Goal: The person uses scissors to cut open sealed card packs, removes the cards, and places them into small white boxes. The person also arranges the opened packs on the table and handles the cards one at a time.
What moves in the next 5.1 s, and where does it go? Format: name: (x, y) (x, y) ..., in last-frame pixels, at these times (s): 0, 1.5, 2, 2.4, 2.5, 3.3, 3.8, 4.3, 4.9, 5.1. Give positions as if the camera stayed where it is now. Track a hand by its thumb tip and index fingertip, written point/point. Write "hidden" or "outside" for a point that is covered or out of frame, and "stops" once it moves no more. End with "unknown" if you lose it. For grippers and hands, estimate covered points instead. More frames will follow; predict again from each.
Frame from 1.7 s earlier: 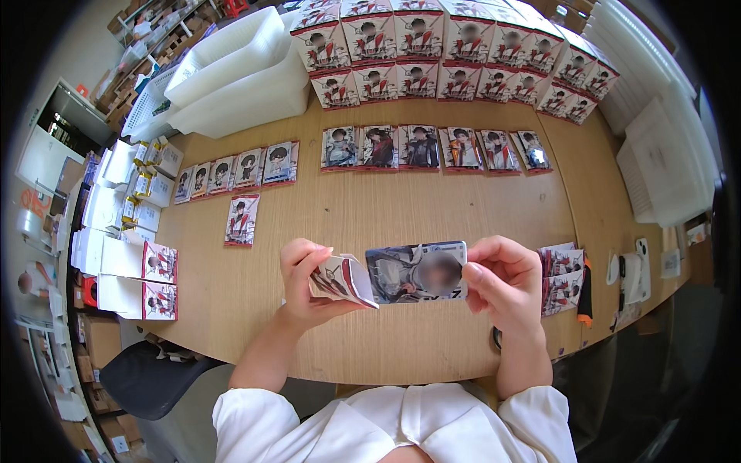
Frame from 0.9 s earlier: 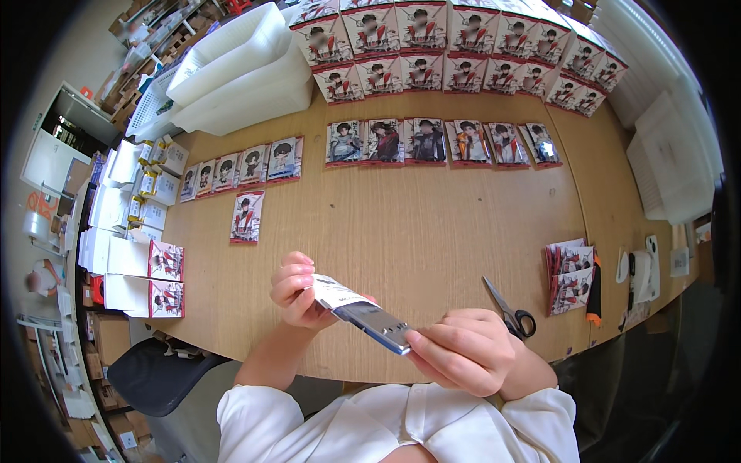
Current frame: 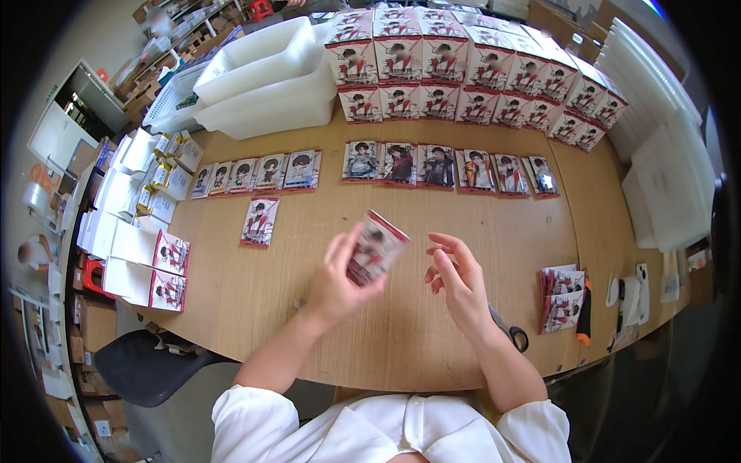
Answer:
red and white card pack: (375, 249) (353, 214) stops
red and white card pack: (563, 311) (559, 307) (476, 371) (416, 359) (400, 362) (401, 357) (393, 360) (395, 361) (401, 337) (401, 339)
black-handled scissors: (507, 329) (507, 329) (507, 329) (500, 327) (499, 326) (470, 377) (459, 381) (467, 382) (457, 388) (460, 389)
left hand: (382, 278)/(360, 225) (440, 328)/(435, 283) (459, 363)/(476, 342) (404, 346)/(421, 310) (355, 343)/(417, 310) (376, 340)/(413, 323) (347, 344)/(428, 321) (353, 336)/(402, 335) (416, 351)/(387, 294) (416, 352)/(390, 298)
right hand: (436, 253)/(428, 240) (530, 319)/(585, 296) (446, 390)/(492, 360) (511, 351)/(518, 330) (511, 350)/(516, 327) (469, 405)/(465, 376) (459, 406)/(452, 379) (465, 408)/(463, 382) (463, 415)/(453, 391) (467, 412)/(456, 391)

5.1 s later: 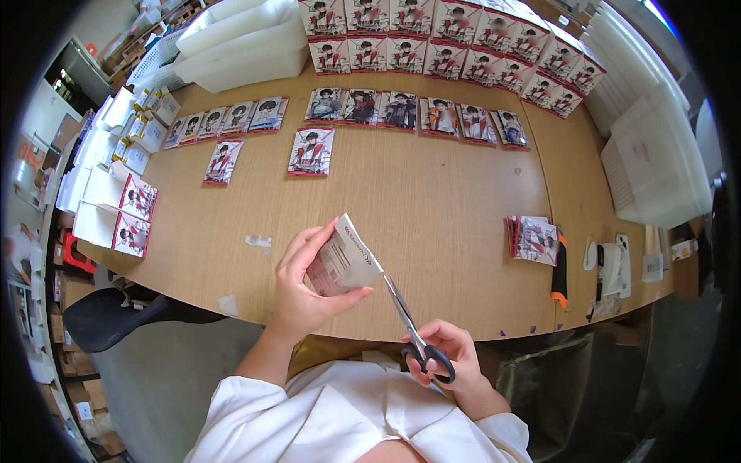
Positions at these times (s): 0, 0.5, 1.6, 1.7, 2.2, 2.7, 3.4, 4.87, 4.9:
red and white card pack: (342, 259) (343, 265) (354, 288) (353, 289) (361, 297) (364, 300) (371, 306) (370, 300) (370, 299)
left hand: (366, 289)/(337, 223) (365, 296)/(340, 225) (358, 310)/(347, 248) (360, 310)/(349, 250) (364, 317)/(362, 261) (364, 318)/(361, 267) (365, 322)/(367, 276) (359, 307)/(368, 275) (362, 311)/(371, 275)
right hand: (424, 365)/(411, 338) (429, 363)/(416, 339) (412, 372)/(410, 343) (411, 370)/(409, 340) (411, 362)/(410, 337) (409, 358)/(411, 333) (412, 353)/(411, 329) (407, 353)/(408, 329) (406, 352)/(407, 328)

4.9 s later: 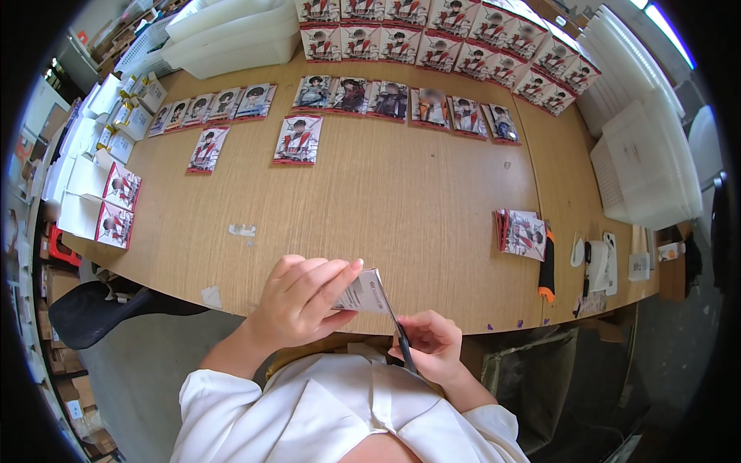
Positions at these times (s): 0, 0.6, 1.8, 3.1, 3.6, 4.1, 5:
red and white card pack: (357, 292) (330, 260) (375, 278) (377, 279) (348, 286) (339, 280) (336, 222)
dark red character card: hidden hidden (379, 284) (413, 278) (365, 327) (353, 356) (354, 281)
black-handled scissors: (398, 329) (405, 327) (469, 271) stops
left hand: (348, 304)/(358, 267) (319, 261)/(330, 244) (377, 296)/(366, 249) (378, 296)/(371, 246) (377, 285)/(336, 276) (337, 282)/(291, 259) (298, 212)/(354, 203)
right hand: (393, 346)/(394, 321) (408, 351)/(407, 329) (415, 311)/(402, 299) (432, 283)/(440, 275) (375, 334)/(387, 339) (359, 363)/(353, 381) (379, 291)/(373, 293)

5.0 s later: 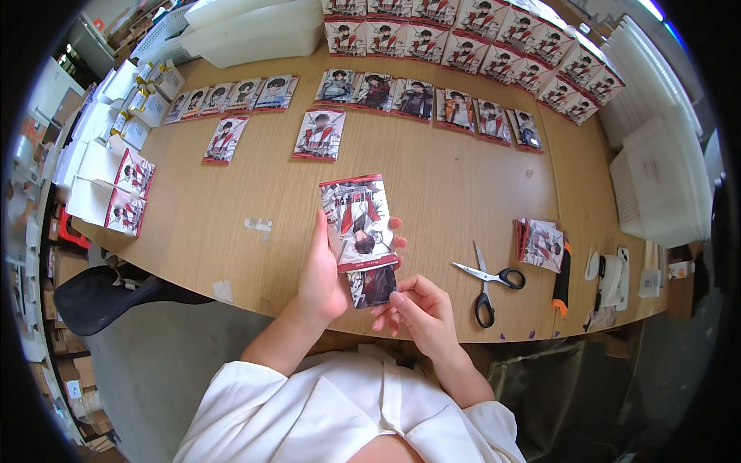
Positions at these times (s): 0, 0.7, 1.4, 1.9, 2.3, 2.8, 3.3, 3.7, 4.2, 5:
red and white card pack: (358, 222) (351, 224) (349, 223) (374, 240) (361, 240) (402, 162) (370, 144) (364, 142) stops
red and white card pack: (544, 247) (544, 247) (544, 247) (544, 247) (544, 247) (544, 247) (544, 247) (541, 246) (536, 245) (397, 301)
left hand: (318, 210)/(377, 203) (314, 218)/(362, 203) (311, 216)/(362, 202) (335, 223)/(390, 224) (316, 233)/(373, 220) (328, 247)/(336, 212) (342, 248)/(342, 231) (347, 258)/(348, 246) (397, 298)/(389, 267) (389, 278)/(398, 272)
right hand: (396, 295)/(390, 296) (394, 302)/(390, 304) (396, 299)/(390, 301) (383, 288)/(423, 238) (372, 279)/(399, 226) (415, 133)/(408, 122) (371, 123)/(372, 115) (510, 235)/(498, 183) (525, 276)/(554, 229) (495, 307)/(507, 283)

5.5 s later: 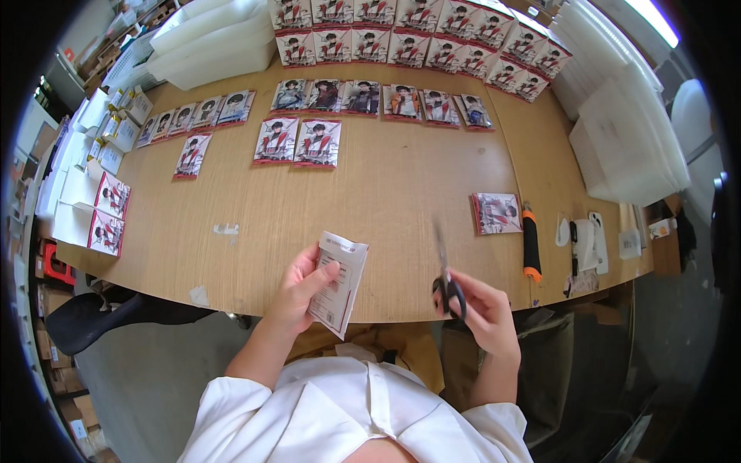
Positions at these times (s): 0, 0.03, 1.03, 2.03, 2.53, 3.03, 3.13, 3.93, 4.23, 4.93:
red and white card pack: (337, 284) (336, 283) (317, 278) (313, 291) (258, 241) (382, 254) (389, 259) (395, 271) (381, 274) (374, 279)
black-handled scissors: (446, 277) (439, 287) (408, 332) (391, 331) (453, 317) (501, 250) stops
white plastic letter opener: (562, 230) (562, 230) (562, 230) (562, 230) (562, 230) (562, 230) (562, 230) (557, 231) (467, 304) (459, 304)
left hand: (331, 261)/(340, 248) (329, 261)/(338, 248) (326, 272)/(318, 260) (320, 311)/(308, 291) (258, 227)/(252, 215) (371, 267)/(365, 232) (377, 269)/(373, 236) (380, 278)/(381, 248) (370, 284)/(367, 246) (362, 293)/(359, 248)
right hand: (449, 306)/(445, 272) (445, 315)/(438, 278) (414, 359)/(401, 325) (410, 354)/(397, 326) (454, 325)/(449, 300) (492, 272)/(506, 257) (498, 272)/(512, 253) (557, 229)/(567, 224) (479, 303)/(477, 272) (470, 308)/(468, 276)

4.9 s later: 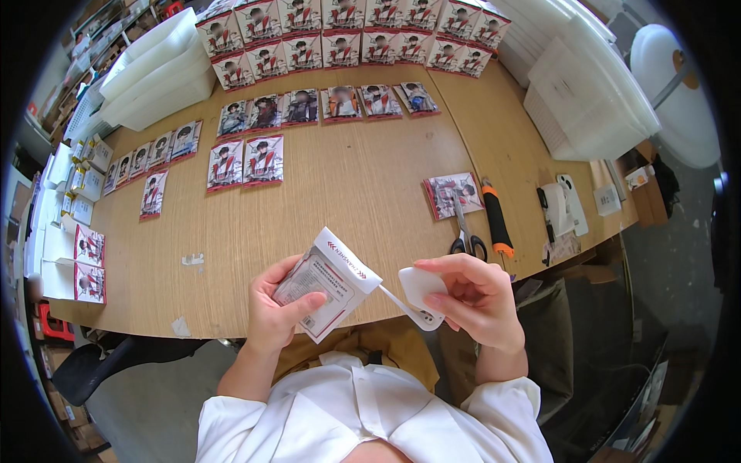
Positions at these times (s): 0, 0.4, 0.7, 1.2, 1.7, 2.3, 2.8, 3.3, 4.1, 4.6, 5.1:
red and white card pack: (326, 285) (333, 307) (336, 317) (345, 324) (344, 319) (350, 318) (354, 317) (349, 318) (259, 276) (304, 276) (305, 288)
black-handled scissors: (464, 231) (464, 231) (464, 231) (464, 231) (464, 231) (464, 231) (464, 231) (464, 231) (464, 231) (464, 231) (475, 247)
white plastic letter opener: (419, 296) (408, 300) (397, 301) (385, 305) (379, 297) (382, 286) (381, 281) (383, 283) (433, 268) (523, 211) (520, 213)
left hand: (321, 300)/(312, 256) (329, 329)/(333, 294) (337, 329)/(343, 313) (346, 335)/(353, 323) (349, 325)/(364, 312) (355, 324)/(376, 315) (361, 320)/(382, 311) (354, 323)/(376, 311) (258, 269)/(278, 255) (302, 271)/(301, 255) (290, 260)/(299, 255)
right hand: (431, 298)/(421, 266) (421, 302)/(408, 272) (407, 306)/(410, 289) (398, 309)/(402, 297) (391, 298)/(393, 287) (388, 283)/(396, 282) (389, 280)/(396, 273) (393, 284)/(401, 283) (445, 267)/(446, 262) (524, 216)/(531, 206) (478, 265)/(487, 234)

